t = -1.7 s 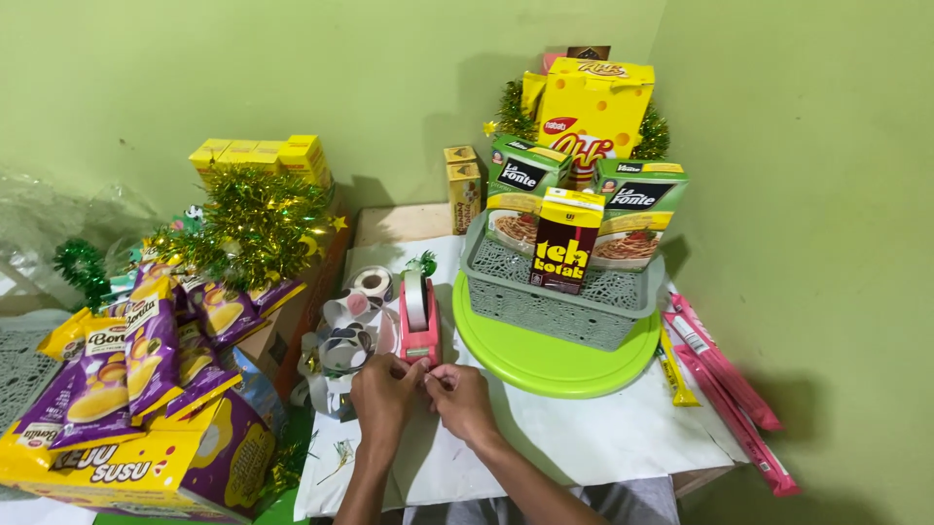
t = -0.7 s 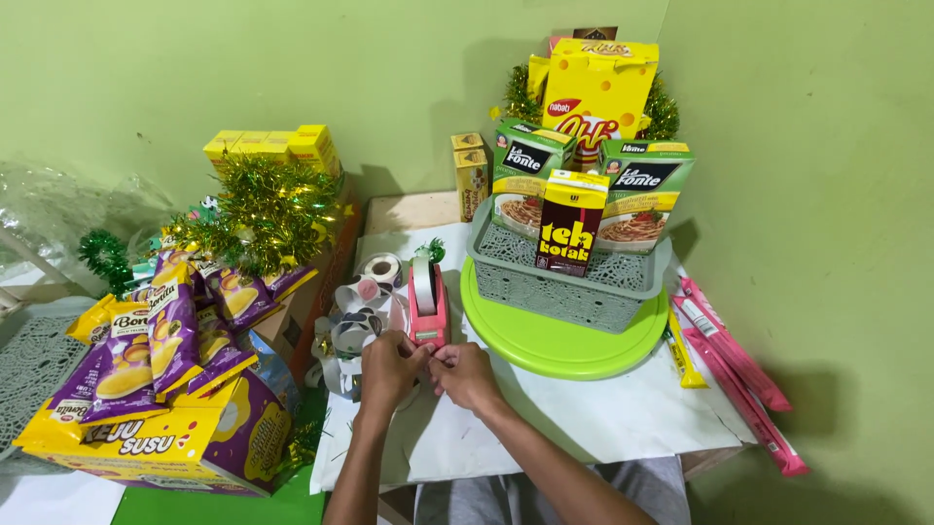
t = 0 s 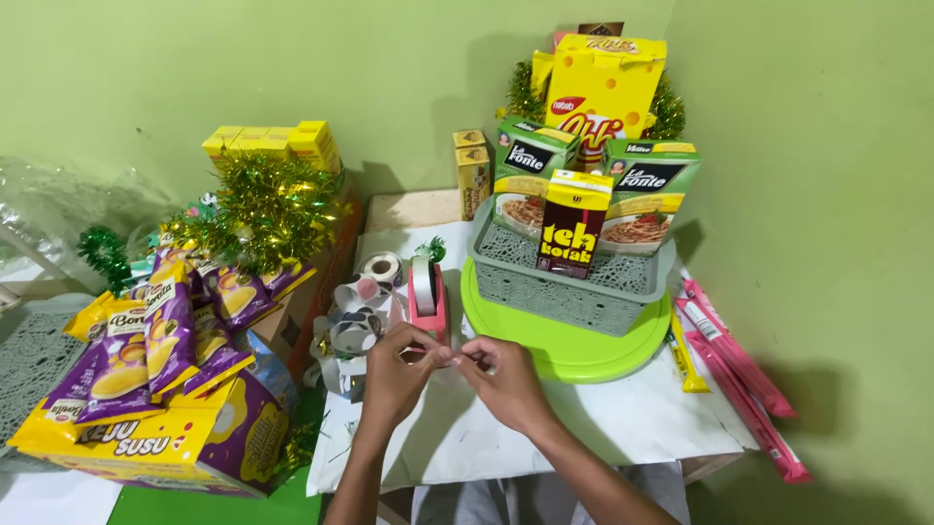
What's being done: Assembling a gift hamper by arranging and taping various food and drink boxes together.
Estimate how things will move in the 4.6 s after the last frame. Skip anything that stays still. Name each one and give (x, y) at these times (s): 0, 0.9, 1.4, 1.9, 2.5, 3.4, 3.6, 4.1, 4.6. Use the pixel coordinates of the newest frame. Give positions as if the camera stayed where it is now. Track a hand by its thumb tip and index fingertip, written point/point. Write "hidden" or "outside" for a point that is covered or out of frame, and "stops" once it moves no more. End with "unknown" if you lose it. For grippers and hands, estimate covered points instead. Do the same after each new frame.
piece of clear tape: (454, 359) (602, 299) (616, 280) (617, 272) (607, 267) stops
left hand: (452, 350)/(440, 349) (595, 282)/(594, 284) (611, 270)/(614, 274) (609, 265)/(616, 260) (576, 257)/(578, 244) (540, 247)/(544, 244) stops
right hand: (455, 360)/(451, 357) (614, 317)/(612, 303) (624, 291)/(631, 275) (619, 281)/(618, 272) (626, 270)/(621, 264) (619, 270)/(611, 265) (622, 266)/(614, 259) (627, 264)/(611, 250) (618, 269)/(609, 255)

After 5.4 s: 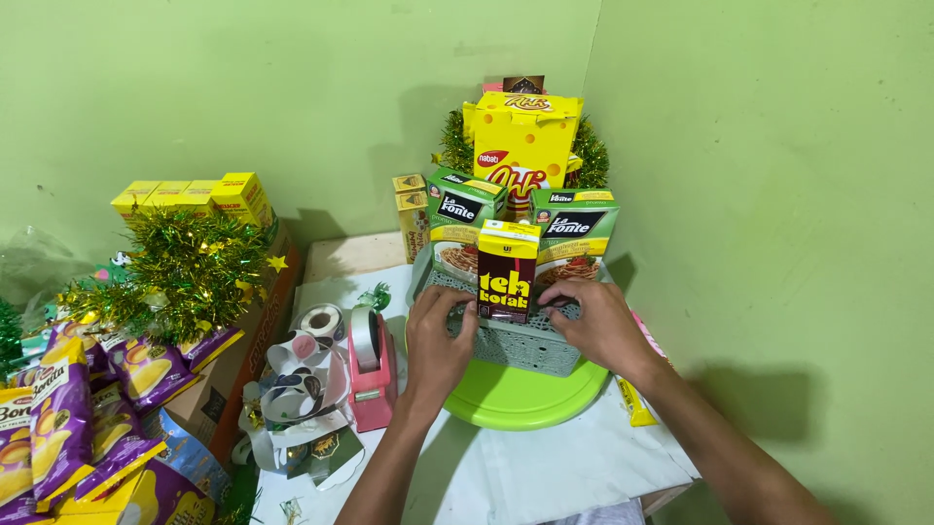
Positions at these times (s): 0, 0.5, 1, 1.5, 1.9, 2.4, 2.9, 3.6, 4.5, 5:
piece of clear tape: (539, 309) (542, 305) (540, 302) (542, 301) (548, 304) (555, 307) (569, 311) (580, 304) (554, 305) (557, 295)
left hand: (468, 303)/(474, 301) (468, 303)/(475, 299) (470, 303)/(474, 298) (504, 304)/(477, 283) (503, 305)/(476, 283) (497, 304)/(476, 285) (528, 303)/(552, 308) (565, 285)/(569, 297) (539, 296)/(547, 308) (529, 310)/(549, 309)
right hand: (551, 314)/(540, 302) (544, 318)/(540, 297) (543, 310)/(538, 299) (548, 310)/(541, 299) (555, 314)/(546, 301) (565, 312)/(555, 307) (574, 312)/(556, 304) (584, 310)/(574, 287) (562, 305)/(560, 295) (565, 308)/(562, 293)

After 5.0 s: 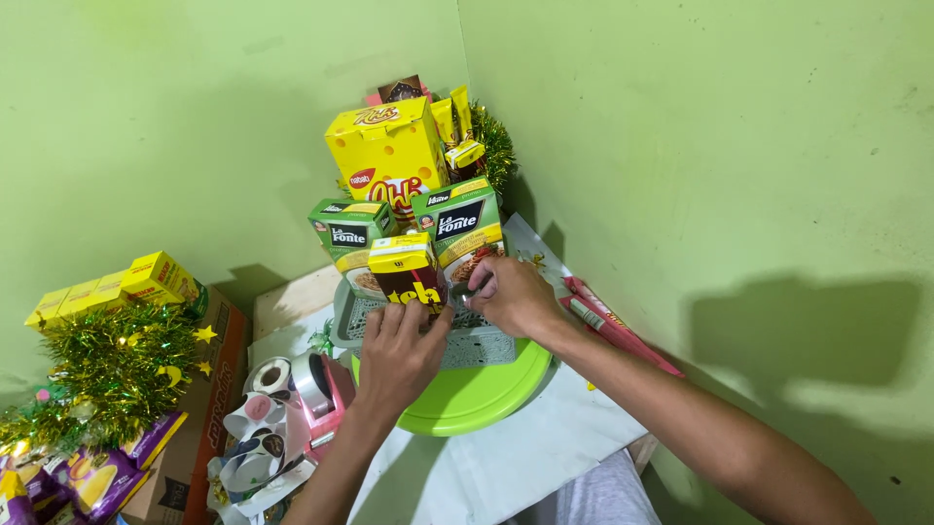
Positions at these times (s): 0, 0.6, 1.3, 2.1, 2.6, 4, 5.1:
piece of clear tape: (463, 295) (457, 303) (423, 324) (405, 327) (413, 321) (407, 319) hidden
left hand: (430, 320)/(446, 314) (417, 333)/(438, 314) (392, 340)/(403, 327) (393, 322)/(395, 315) (407, 318)/(402, 311) (401, 322)/(384, 324) (401, 326)/(366, 305)
right hand: (471, 305)/(469, 291) (476, 308)/(466, 294) (443, 331)/(430, 322) (423, 350)/(406, 336) (435, 329)/(422, 332) (432, 332)/(431, 339) (429, 334)/(416, 327)

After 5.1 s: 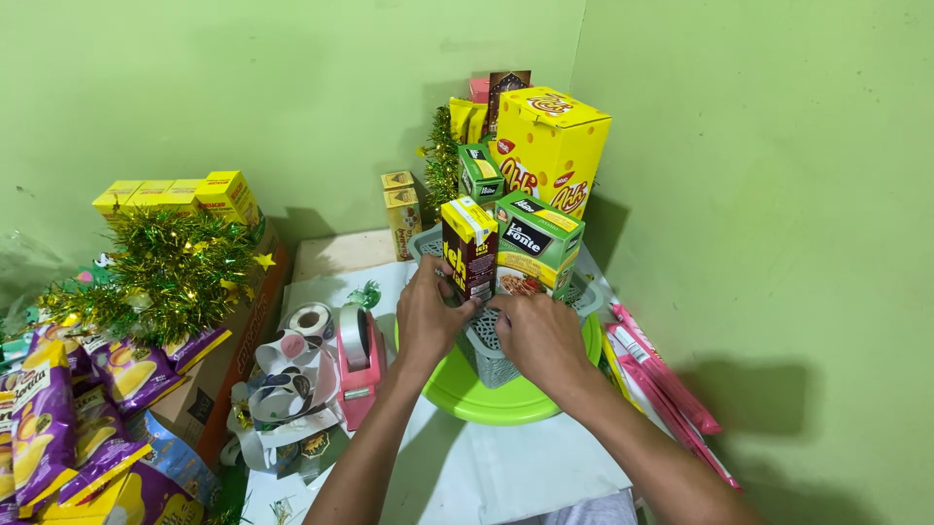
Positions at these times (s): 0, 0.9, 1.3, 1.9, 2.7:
left hand: (476, 305)/(448, 276) (469, 310)/(443, 270) (426, 297)/(419, 285) (453, 329)/(461, 310) (475, 349)/(472, 331)
right hand: (506, 320)/(492, 310) (499, 323)/(482, 312) (495, 329)/(478, 322) (531, 328)/(503, 322) (588, 291)/(556, 292)

